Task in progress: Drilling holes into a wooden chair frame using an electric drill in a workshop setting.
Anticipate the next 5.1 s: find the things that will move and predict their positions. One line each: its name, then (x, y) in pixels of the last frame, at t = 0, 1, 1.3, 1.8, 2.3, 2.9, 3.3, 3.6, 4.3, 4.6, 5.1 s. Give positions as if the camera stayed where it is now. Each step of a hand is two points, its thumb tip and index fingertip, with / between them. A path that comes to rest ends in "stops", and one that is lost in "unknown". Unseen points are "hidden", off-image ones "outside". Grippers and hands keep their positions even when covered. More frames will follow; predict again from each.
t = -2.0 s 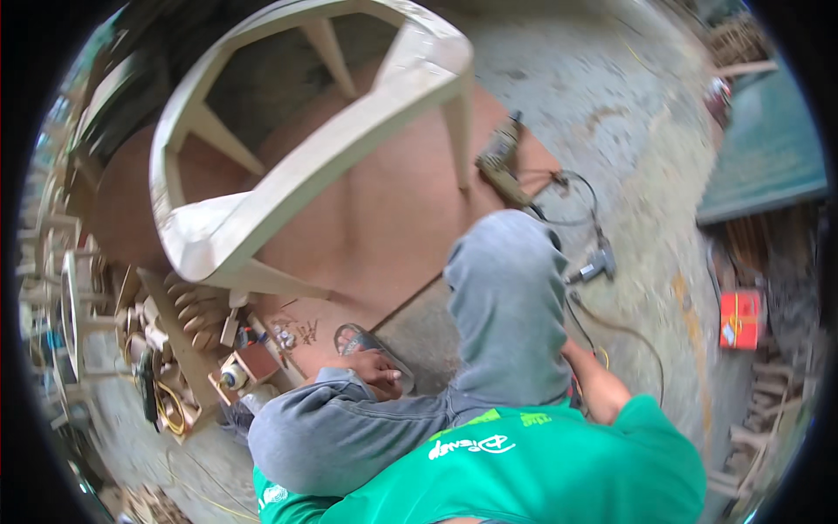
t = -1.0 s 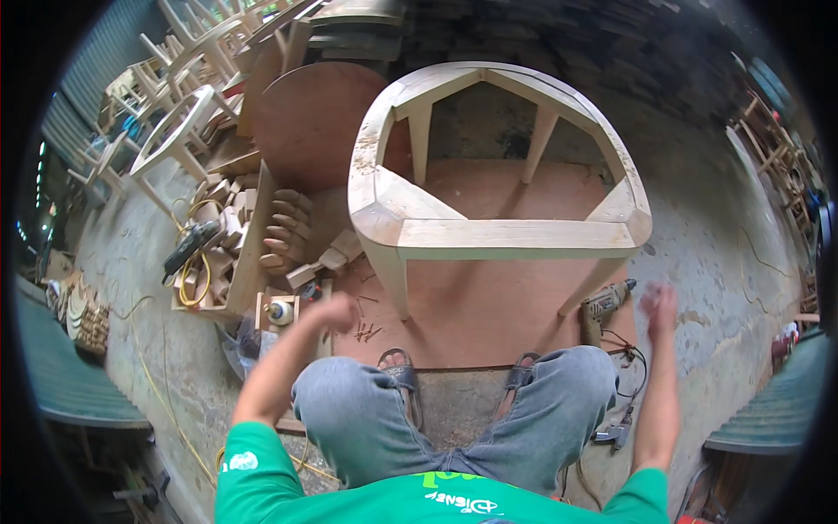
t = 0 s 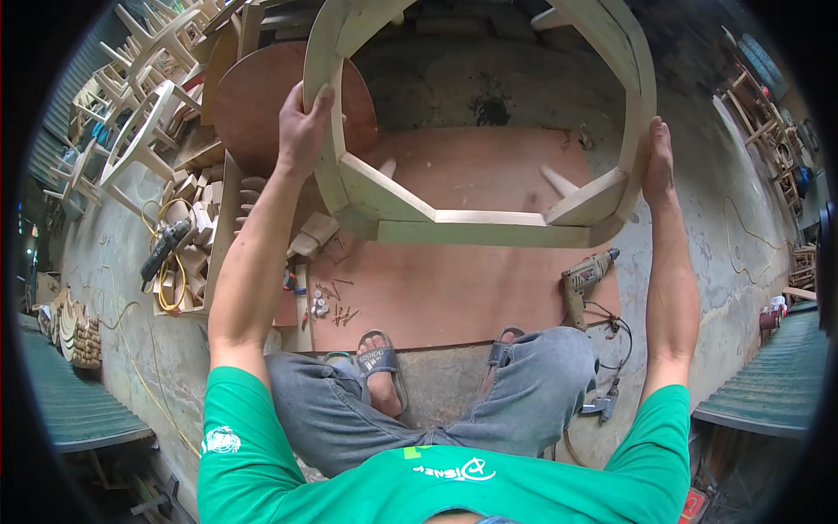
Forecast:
pale wooden chair frame: (482, 131) (468, 187) stops
olive-green corded electric drill: (584, 278) (584, 278) (578, 272) (599, 274) (603, 333) (489, 269) (472, 270) (474, 270) (480, 243) (508, 271) (468, 247)
left hand: (329, 90)/(331, 94) (331, 247)/(328, 245) (284, 283)/(292, 273) (374, 373)/(379, 362) (411, 327)/(422, 323) (445, 241)/(485, 251) (438, 248)/(468, 259) (437, 247)/(466, 257) (376, 324)/(384, 324) (383, 326)/(393, 325) (330, 281)/(317, 265)
right hand: (653, 121)/(647, 118) (558, 321)/(573, 311) (555, 315)/(569, 297) (598, 306)/(606, 292) (619, 396)/(622, 382) (528, 348)/(527, 321) (497, 312)/(504, 294) (499, 312)/(505, 295) (489, 246)/(493, 243) (479, 256)/(487, 256) (478, 269)/(484, 267)

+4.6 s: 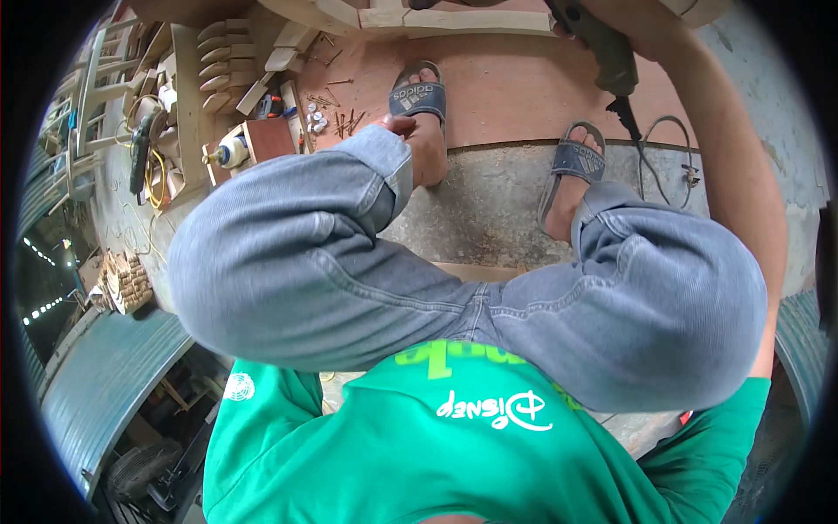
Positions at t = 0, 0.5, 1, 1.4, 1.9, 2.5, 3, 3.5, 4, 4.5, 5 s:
pale wooden chair frame: (419, 16) (419, 16) (496, 31) outside outside outside outside outside outside outside outside
olive-green corded electric drill: (583, 20) outside outside outside outside outside outside (572, 16) outside outside (539, 4)
left hand: (399, 124)/(414, 122) (303, 81)/(287, 70) (309, 44)/(297, 25) (280, 31)/(275, 18) (304, 39)/(289, 27) (283, 17)/(281, 4) (304, 3)/outside (309, 4)/outside (305, 3)/outside outside (349, 5)/outside
right hand: outside (527, 10)/(537, 16) (564, 50)/(566, 45) (536, 8)/outside (542, 20)/(536, 1) (521, 10)/outside (533, 23)/(539, 14) (565, 55)/(580, 53) (528, 23)/(548, 31) (529, 27)/(543, 20) (562, 45)/(574, 36)

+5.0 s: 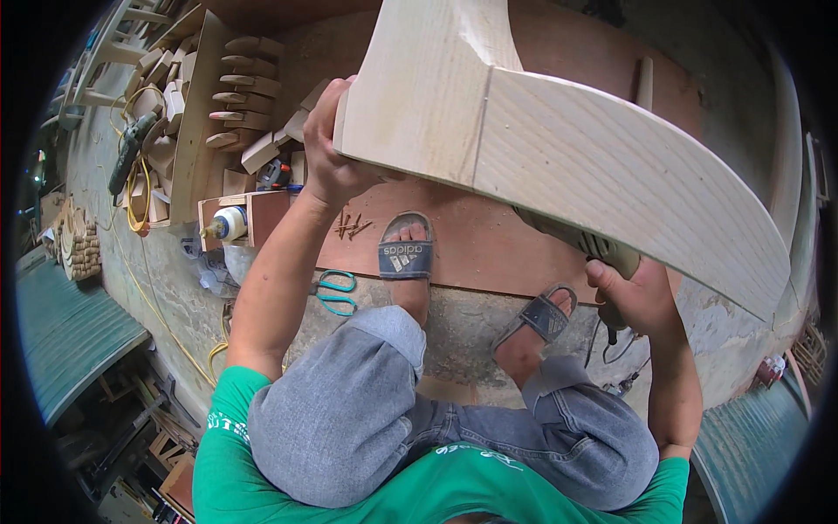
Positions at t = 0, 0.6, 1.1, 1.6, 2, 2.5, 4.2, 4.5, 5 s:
pale wooden chair frame: (576, 151) (578, 140) (591, 137) (585, 134) (584, 136) (592, 128) (603, 169) (600, 130) (568, 119)
olive-green corded electric drill: (589, 241) (563, 222) (559, 211) (592, 233) (610, 228) (596, 215) (566, 202) (561, 199) (570, 197)
left hand: (424, 169)/(379, 100) (401, 141)/(369, 107) (420, 150)/(380, 100) (422, 157)/(385, 98) (384, 140)/(365, 100) (343, 124)/(339, 118) (363, 112)/(344, 86) (372, 112)/(361, 97) (427, 147)/(388, 74)
right hand: (585, 274)/(597, 258) (558, 248)/(571, 236) (566, 251)/(574, 217) (601, 273)/(612, 232) (633, 288)/(643, 252) (622, 282)/(627, 254) (577, 248)/(593, 223) (576, 250)/(593, 215) (597, 266)/(608, 235)

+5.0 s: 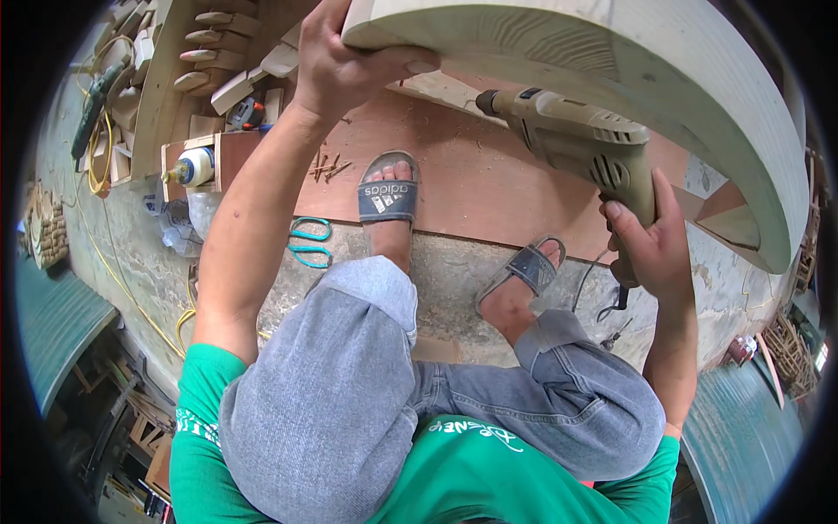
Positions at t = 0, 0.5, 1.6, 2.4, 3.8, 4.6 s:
pale wooden chair frame: (602, 52) (595, 64) (586, 69) (576, 67) (604, 64) (618, 109)
olive-green corded electric drill: (583, 139) (609, 163) (598, 150) (585, 144) (619, 192) (663, 288)
left hand: (445, 59)/outside (341, 50)/(339, 41) (363, 48)/(361, 16) (352, 47)/(342, 35) (412, 60)/(379, 22) (371, 87)/(373, 26)
right hand: (610, 211)/(618, 183) (644, 231)/(642, 201) (632, 194)/(627, 158) (612, 175)/(612, 139) (644, 249)/(647, 225) (649, 351)/(654, 348)

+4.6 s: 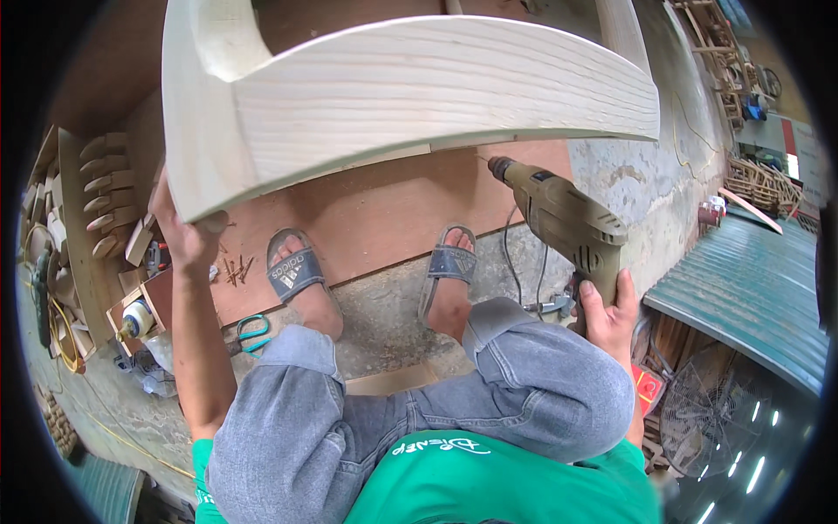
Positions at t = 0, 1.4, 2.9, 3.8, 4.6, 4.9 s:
pale wooden chair frame: (412, 92) (575, 170) (491, 264) (479, 233) (472, 222) (525, 205)
olive-green corded electric drill: (566, 216) (595, 187) (631, 223) (576, 153) (561, 146) (564, 140)
left hand: (201, 214)/(194, 154) (534, 218)/(514, 107) (609, 205)/(585, 130) (568, 170)/(548, 107) (550, 157)/(529, 98) (561, 168)/(527, 103)
right hand: (584, 281)/(589, 274) (608, 230)/(616, 227) (594, 162)/(601, 141) (593, 165)/(603, 135) (578, 161)/(590, 130) (574, 163)/(585, 124)

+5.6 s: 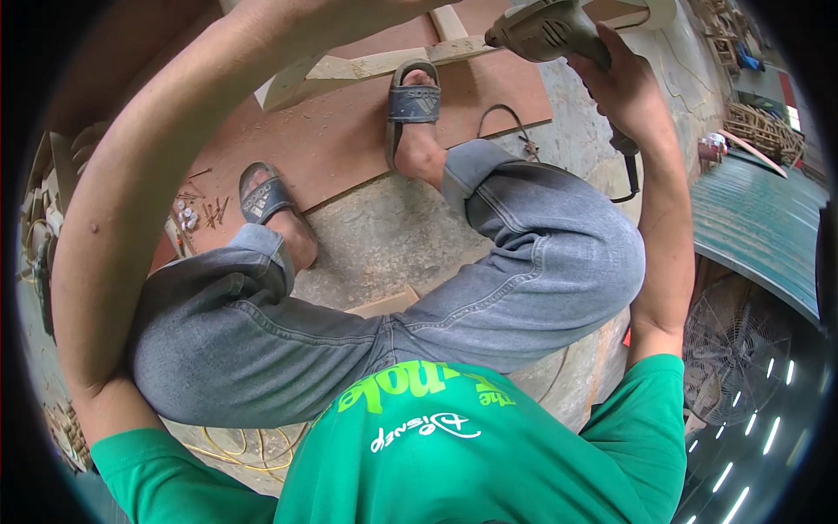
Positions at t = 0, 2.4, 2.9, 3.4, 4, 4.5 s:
pale wooden chair frame: (386, 55) hidden hidden (358, 74) (365, 74) (387, 74)
olive-green corded electric drill: (550, 29) hidden hidden (522, 47) (523, 46) (590, 106)
right hand: (570, 57)/(592, 28) (519, 42)/(522, 19) (510, 34)/(510, 10) (562, 56)/(575, 44) (561, 43)/(568, 28) (541, 36)/(549, 23)

